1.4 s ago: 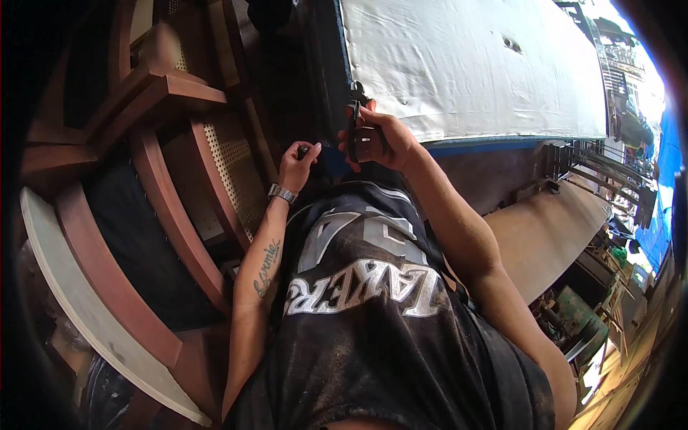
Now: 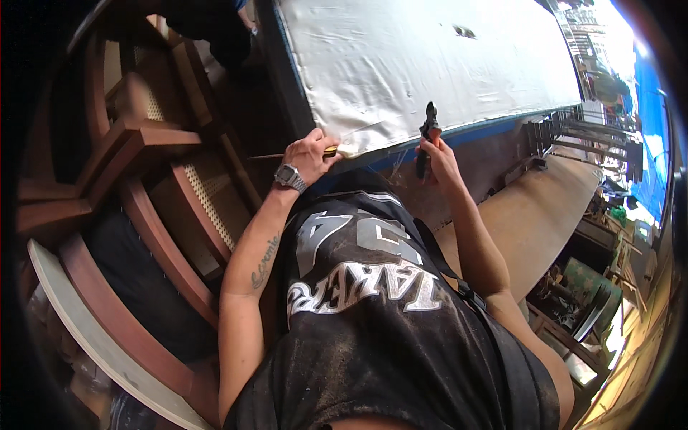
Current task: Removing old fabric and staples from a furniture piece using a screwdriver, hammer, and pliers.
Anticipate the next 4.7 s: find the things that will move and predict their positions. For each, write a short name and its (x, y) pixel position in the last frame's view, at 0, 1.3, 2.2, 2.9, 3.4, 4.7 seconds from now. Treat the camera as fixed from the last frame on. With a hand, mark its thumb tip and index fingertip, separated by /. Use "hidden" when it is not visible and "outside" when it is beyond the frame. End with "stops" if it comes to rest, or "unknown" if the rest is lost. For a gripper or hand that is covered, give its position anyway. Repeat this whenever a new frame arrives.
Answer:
orange and black pliers: (429, 133) (451, 109) (454, 104) stops
yellow and black screwdriver: (301, 154) (308, 146) (547, 215) (400, 280) (387, 180) (385, 172)
blue-handled claw hammer: hidden (321, 22) (308, 26) (467, 166) (461, 221) (407, 226)
white fabric cover: (419, 70) (405, 94) stops
left hand: (336, 157)/(334, 143) (325, 144)/(308, 146) (588, 261)/(631, 246) (425, 361)/(443, 364) (412, 209)/(400, 202) (401, 192)/(398, 190)
right hand: (420, 140)/(419, 144) (455, 102)/(458, 93) (310, 21)/(319, 34) (462, 158)/(468, 140) (472, 212)/(455, 208) (402, 216)/(403, 216)

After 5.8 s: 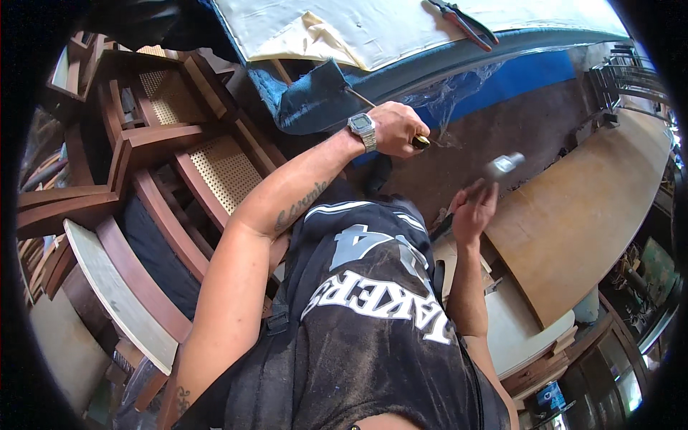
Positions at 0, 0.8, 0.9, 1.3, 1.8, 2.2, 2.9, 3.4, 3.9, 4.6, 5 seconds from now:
yellow and black screwdriver: (387, 117) (383, 122) (382, 120) (379, 113) (352, 114) (374, 124) (372, 118) (374, 119) (369, 127) (361, 123) (356, 115)
blue-handled claw hammer: (477, 193) (464, 203) (460, 198) (486, 196) (474, 213) (460, 207) (484, 194) (444, 183) (467, 201) (503, 216) (504, 200)
left hand: (416, 145)/(412, 139) (406, 151)/(405, 146) (406, 149)/(406, 144) (410, 140)/(405, 134) (371, 136)/(370, 136) (395, 155)/(395, 150) (406, 142)/(394, 136) (391, 143)/(388, 141) (394, 155)/(392, 149) (397, 149)/(385, 144) (402, 137)/(374, 132)
right hand: (483, 183)/(474, 189) (467, 187)/(463, 193) (461, 186)/(456, 191) (483, 188)/(473, 185) (478, 197)/(474, 204) (461, 195)/(457, 201) (493, 175)/(482, 178) (438, 169)/(440, 172) (469, 186)/(464, 193) (510, 252)/(512, 200) (504, 222)/(505, 182)

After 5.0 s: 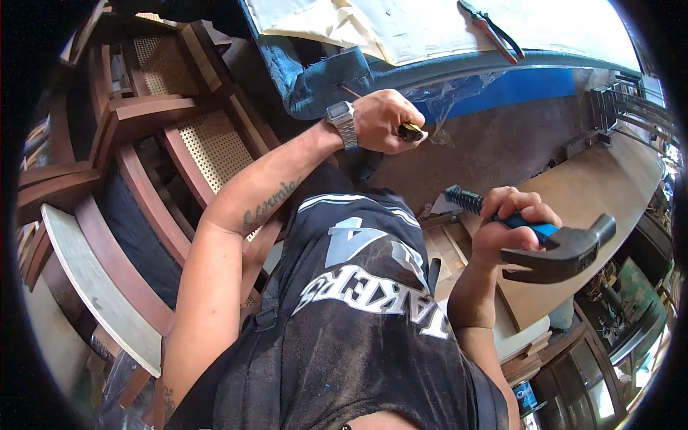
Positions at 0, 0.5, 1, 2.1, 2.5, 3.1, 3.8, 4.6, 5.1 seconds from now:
yellow and black screwdriver: (378, 111) (370, 114) (375, 134) (354, 116) (362, 130) (334, 113) (357, 136) (354, 134) (350, 138)
blue-handled claw hammer: (527, 226) (452, 188) (448, 191) (438, 210) (446, 207) (409, 199) (426, 198) (440, 204) (435, 200)
left hand: (423, 140)/(395, 132) (391, 136)/(389, 134) (397, 168)/(399, 160) (372, 142)/(370, 139) (382, 164)/(384, 158) (350, 135)/(348, 133) (379, 167)/(375, 159) (366, 163)/(366, 159) (369, 171)/(369, 164)
right hand: (528, 249)/(525, 207) (445, 179)/(448, 184) (443, 182)/(444, 184) (428, 202)/(435, 204) (440, 198)/(445, 205) (398, 195)/(407, 194) (414, 194)/(422, 195) (432, 197)/(436, 201) (423, 193)/(431, 198)

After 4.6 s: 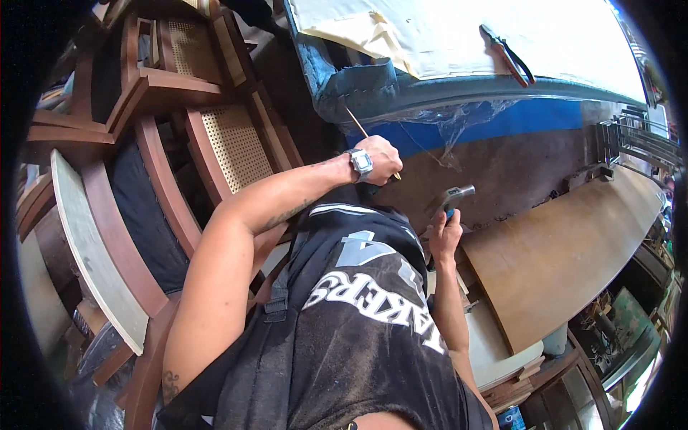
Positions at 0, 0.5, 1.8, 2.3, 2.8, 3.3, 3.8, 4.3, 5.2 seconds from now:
yellow and black screwdriver: (371, 142) (369, 143) (375, 142) (365, 137) (363, 142) (369, 139) (362, 135) (362, 141) (354, 136)
blue-handled claw hammer: (447, 217) (443, 212) (446, 207) (399, 184) (448, 209) (440, 199) (452, 233) (445, 214) (430, 202)
right hand: (440, 209)/(443, 214) (433, 204)/(439, 209) (440, 200)/(442, 208) (394, 183)/(403, 182) (441, 202)/(443, 208) (431, 191)/(435, 200) (425, 234)/(436, 214) (437, 206)/(441, 213) (417, 197)/(424, 202)

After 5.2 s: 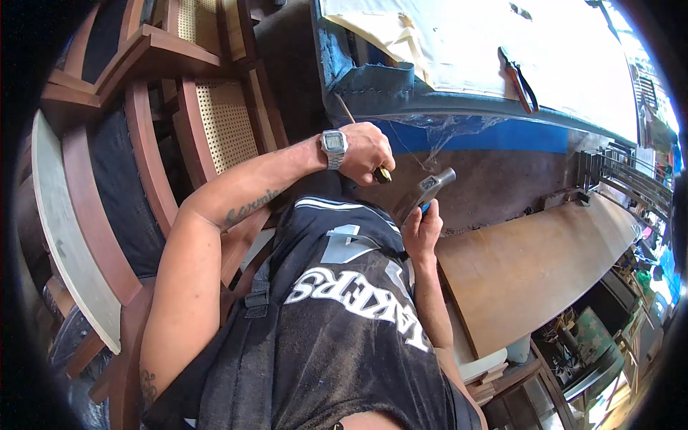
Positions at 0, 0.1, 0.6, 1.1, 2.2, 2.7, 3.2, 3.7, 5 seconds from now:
orange and black pliers: (518, 80) (518, 80) (518, 80) (518, 80) (497, 112) (406, 131) (402, 130) (373, 168) (401, 111)
yellow and black screwdriver: (360, 134) (360, 133) (342, 129) (339, 160) (316, 78) (349, 60) (345, 65) stops
blue-handled claw hammer: (424, 210) (423, 210) (400, 203) (489, 134) (492, 77) stops
left hand: (374, 176)/(374, 168) (375, 174)/(373, 166) (348, 154)/(348, 153) (378, 179)/(368, 167) (359, 85)/(347, 79) (395, 80)/(382, 70) (397, 79)/(379, 72) (397, 81)/(375, 73) (392, 75)/(380, 66)
right hand: (413, 203)/(418, 209) (413, 203)/(417, 208) (387, 201)/(399, 202) (483, 115)/(493, 109) (496, 112)/(481, 114) (412, 134)/(401, 142) (411, 131)/(398, 141) (382, 179)/(383, 176) (394, 126)/(399, 130)

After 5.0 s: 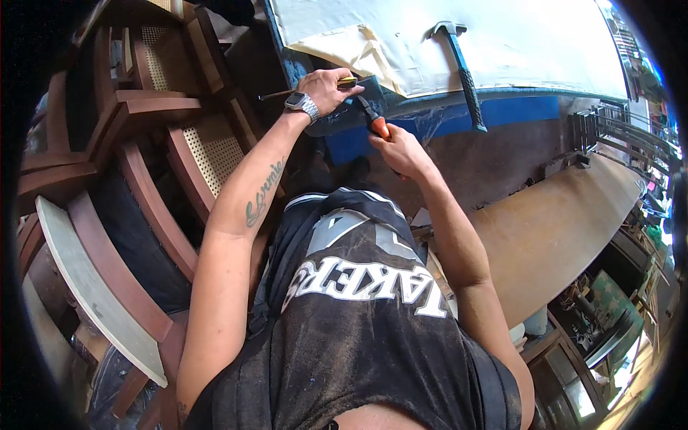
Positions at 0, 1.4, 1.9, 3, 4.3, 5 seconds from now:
orange and black pliers: (376, 123) (377, 139) (383, 165) (361, 141) (342, 168) (347, 143)
right hand: (371, 139)/(378, 139) (371, 147)/(380, 152) (376, 178)/(383, 178) (355, 154)/(365, 155) (347, 173)/(352, 167) (338, 159)/(345, 163)

